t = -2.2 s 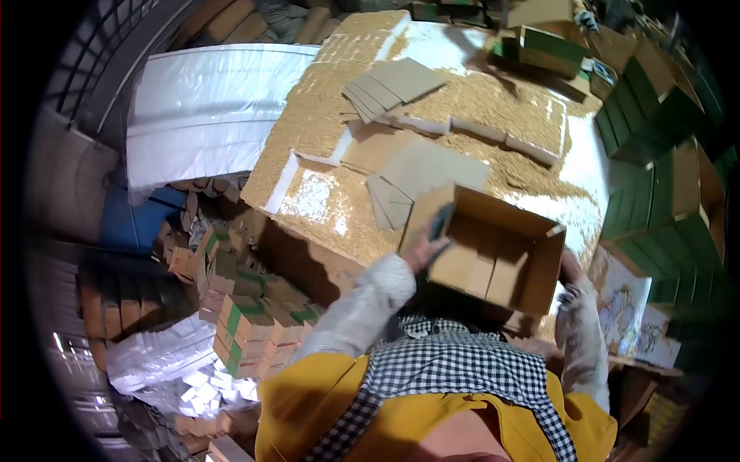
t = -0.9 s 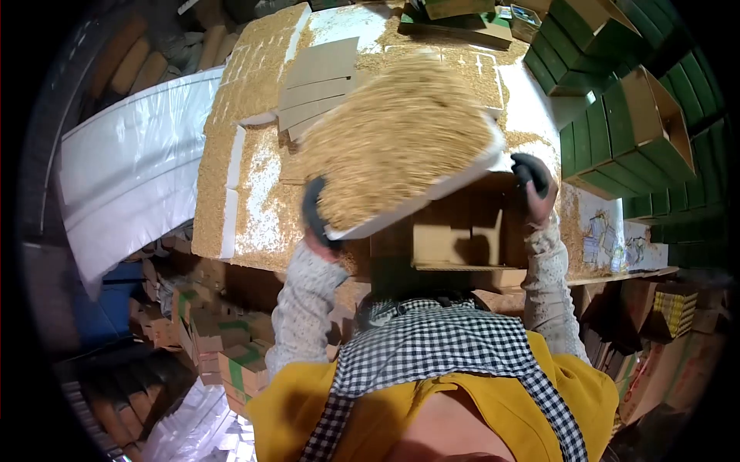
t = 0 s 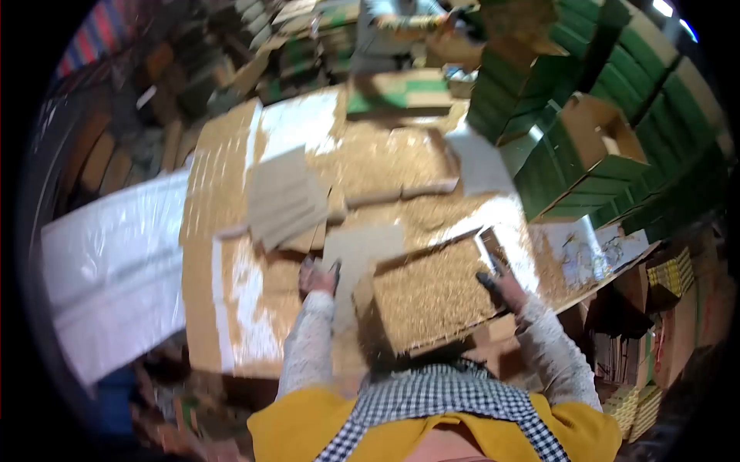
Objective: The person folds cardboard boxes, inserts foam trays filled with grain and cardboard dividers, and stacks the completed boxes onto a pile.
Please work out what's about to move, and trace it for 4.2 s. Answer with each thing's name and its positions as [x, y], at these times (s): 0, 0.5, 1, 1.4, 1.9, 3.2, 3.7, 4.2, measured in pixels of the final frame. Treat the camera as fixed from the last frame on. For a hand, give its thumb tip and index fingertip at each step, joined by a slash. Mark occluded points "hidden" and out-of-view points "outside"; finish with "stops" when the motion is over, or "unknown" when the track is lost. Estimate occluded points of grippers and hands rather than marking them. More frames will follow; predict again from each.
green and brown cardboard box: [434, 298] [434, 298] [434, 298] [434, 298] [434, 298] [443, 299] [661, 103] [623, 125]
foam tray of grain: [434, 295] [410, 299] [410, 299] [410, 299] hidden hidden hidden hidden
cardboard divider sheet: [364, 254] [336, 267] [375, 257] [364, 266] [488, 286] [461, 292] [639, 86] [621, 115]
small printed packet: hidden hidden [578, 272] [590, 255] [539, 216] hidden hidden hidden
left hand: [338, 263]/[307, 256] [316, 280]/[305, 273] [311, 288]/[295, 279] [315, 307]/[285, 295] [447, 324]/[431, 305] [424, 312]/[402, 305] [634, 176]/[622, 147] [607, 170]/[584, 141]
right hand: [482, 275]/[489, 257] [492, 281]/[496, 259] [573, 272]/[577, 271] [583, 269]/[586, 270] [543, 216]/[535, 205] [483, 277]/[476, 255] [696, 146]/[694, 127] [660, 138]/[648, 130]

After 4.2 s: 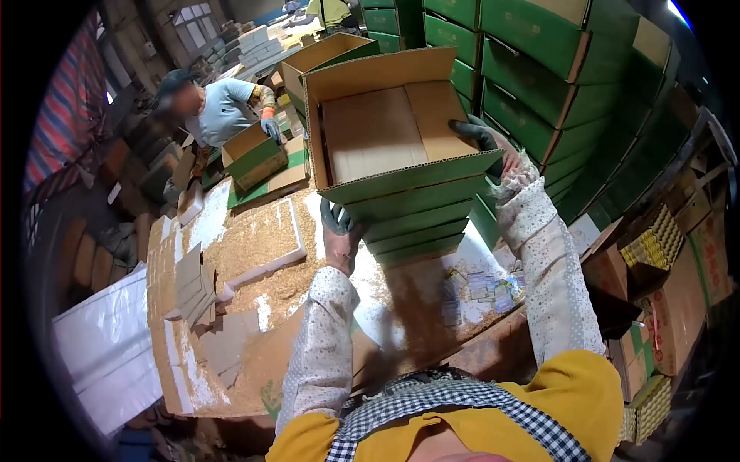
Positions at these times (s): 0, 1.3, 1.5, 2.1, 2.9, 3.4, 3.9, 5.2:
green and brown cardboard box: [277, 370] [296, 353] [305, 338] [333, 371] [293, 371] [285, 353] [303, 344] [274, 365]
foam tray of grain: [176, 387] [176, 387] [176, 387] [176, 387] [176, 387] [176, 387] [183, 395] [260, 341]
left hand: [366, 220]/[334, 196] [212, 339]/[208, 326] [214, 334]/[208, 322] [229, 349]/[227, 340] [275, 364]/[263, 344] [266, 359]/[257, 342] [183, 411]/[187, 416] [249, 350]/[238, 338]
right hand: [461, 122]/[446, 121] [338, 327]/[358, 317] [340, 279]/[361, 261] [350, 306]/[366, 282] [352, 401]/[321, 385] [317, 305]/[320, 298] [310, 316]/[303, 291] [297, 325]/[307, 311]

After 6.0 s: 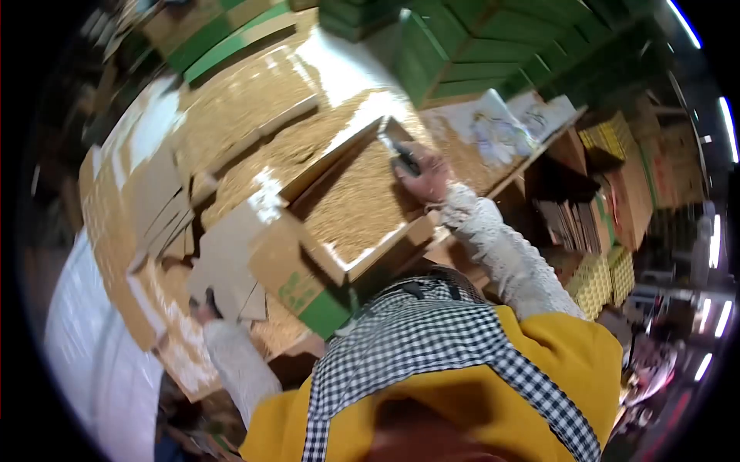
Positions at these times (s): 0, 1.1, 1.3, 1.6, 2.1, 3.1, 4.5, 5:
green and brown cardboard box: [353, 208] [353, 208] [353, 208] [353, 208] [368, 206] outside outside outside
green and brown cardboard box: [295, 277] [295, 277] [295, 277] [295, 277] [295, 277] [295, 277] [302, 269] [390, 280]
cardboard divider sheet: [229, 254] [364, 186] [355, 197] [364, 208] [356, 209] hidden hidden hidden
left hand: [206, 290]/[198, 289] [317, 217]/[278, 204] [340, 220]/[315, 201] [346, 229]/[330, 211] [335, 223]/[312, 222] [501, 12]/outside [215, 301]/[213, 289] [394, 344]/[373, 296]
right hand: [399, 168]/[403, 150] [436, 155]/[435, 144] [438, 177]/[426, 148] [398, 190]/[385, 180] [396, 176]/[393, 153] outside [408, 125]/[401, 120] [358, 203]/[353, 153]

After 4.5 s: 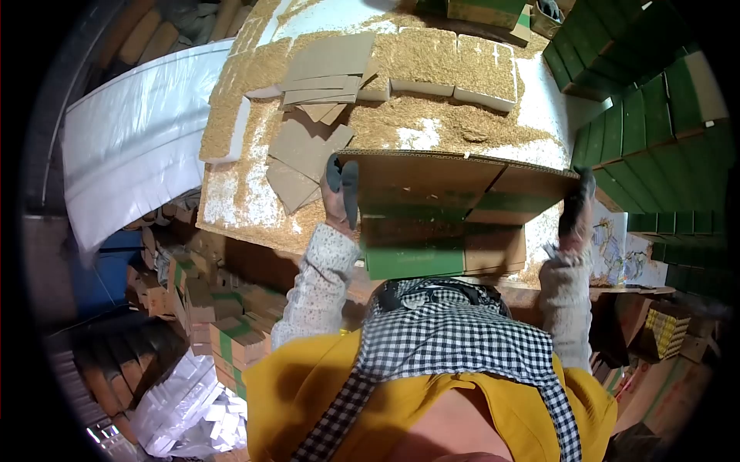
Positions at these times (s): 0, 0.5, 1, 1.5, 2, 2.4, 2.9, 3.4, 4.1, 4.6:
green and brown cardboard box: [457, 196] [488, 252] [470, 260] [458, 220] [458, 220] [443, 212] [468, 263] [475, 236] [463, 212] [463, 212]
foam tray of grain: [224, 129] [224, 129] [224, 129] [224, 129] [223, 131] [248, 132] [486, 173] [489, 226] [460, 214] [460, 214]
cardboard divider sheet: [306, 148] [306, 148] [306, 148] [306, 148] [306, 148] [306, 148] [306, 148] [306, 148] [303, 157] [330, 163]
left hand: [349, 161]/[352, 153] [454, 315]/[470, 266] [418, 264]/[410, 240] [415, 201]/[404, 175] [215, 148]/[211, 155] [235, 157]/[232, 153] [416, 178]/[424, 150] [407, 197]/[408, 185] [302, 163]/[300, 171] [324, 199]/[299, 183]
right hand: [580, 176]/[574, 170] [514, 195]/[544, 159] [532, 299]/[520, 284] [519, 182]/[521, 171] [524, 197]/[532, 171] [514, 190]/[522, 166] [577, 196]/[551, 179] [545, 242]/[555, 218] [591, 254]/[597, 253] [596, 240]/[596, 240]

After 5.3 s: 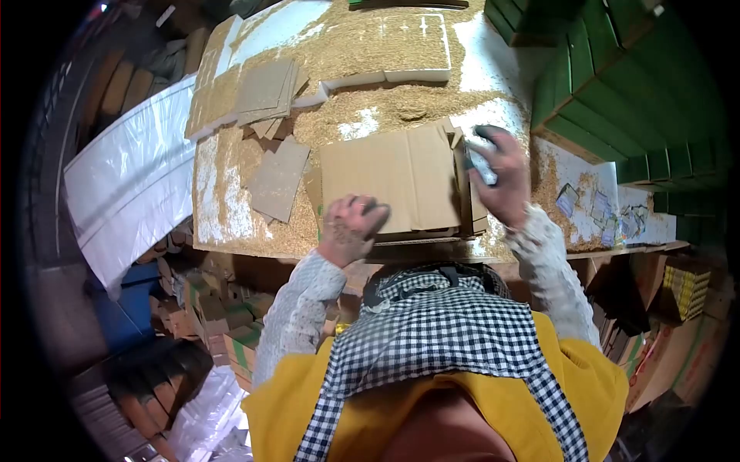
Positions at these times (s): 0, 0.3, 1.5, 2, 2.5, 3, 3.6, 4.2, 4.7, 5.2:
green and brown cardboard box: [399, 196] [399, 196] hidden hidden hidden [667, 34] stops
green and brown cardboard box: [327, 194] [327, 194] [327, 194] [327, 194] [327, 194] [384, 194] [352, 203] [400, 228] [400, 203] [387, 209]
right hand: [468, 169]/[470, 142] [425, 211]/[415, 188] unknown

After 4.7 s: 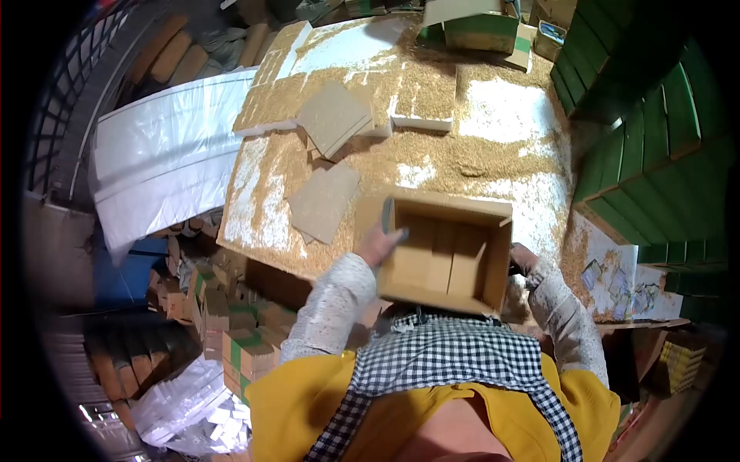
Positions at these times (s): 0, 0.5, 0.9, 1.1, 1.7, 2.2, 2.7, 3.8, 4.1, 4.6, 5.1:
green and brown cardboard box: [445, 254] [428, 251] [445, 254] [455, 258] [468, 285] [482, 251] [462, 248] [468, 241] [462, 247] [557, 72] hidden
foam tray of grain: [424, 97] [428, 96] [473, 124] [520, 159] [479, 232] [469, 249] [469, 249] hidden hidden hidden hidden
cardboard divider sheet: [324, 202] [324, 202] [324, 202] [324, 202] [324, 202] [323, 196] [323, 211] [461, 242] [465, 251] hidden hidden
left hand: [405, 243]/[395, 207] [398, 236]/[388, 208] [395, 222]/[387, 196] [395, 216]/[393, 203] [397, 221]/[413, 218] [342, 201]/[312, 189] [312, 210]/[302, 201] [469, 283]/[472, 255] [433, 253]/[404, 227] [467, 102]/[472, 84] unknown
right hand: [504, 244]/[503, 245] [439, 142]/[440, 148] [509, 127]/[505, 129] [572, 166]/[570, 159] [545, 227]/[549, 209] [508, 240]/[519, 219] [591, 280]/[598, 282] [515, 244]/[506, 230] [501, 257]/[508, 221] [717, 202]/[713, 135] unknown

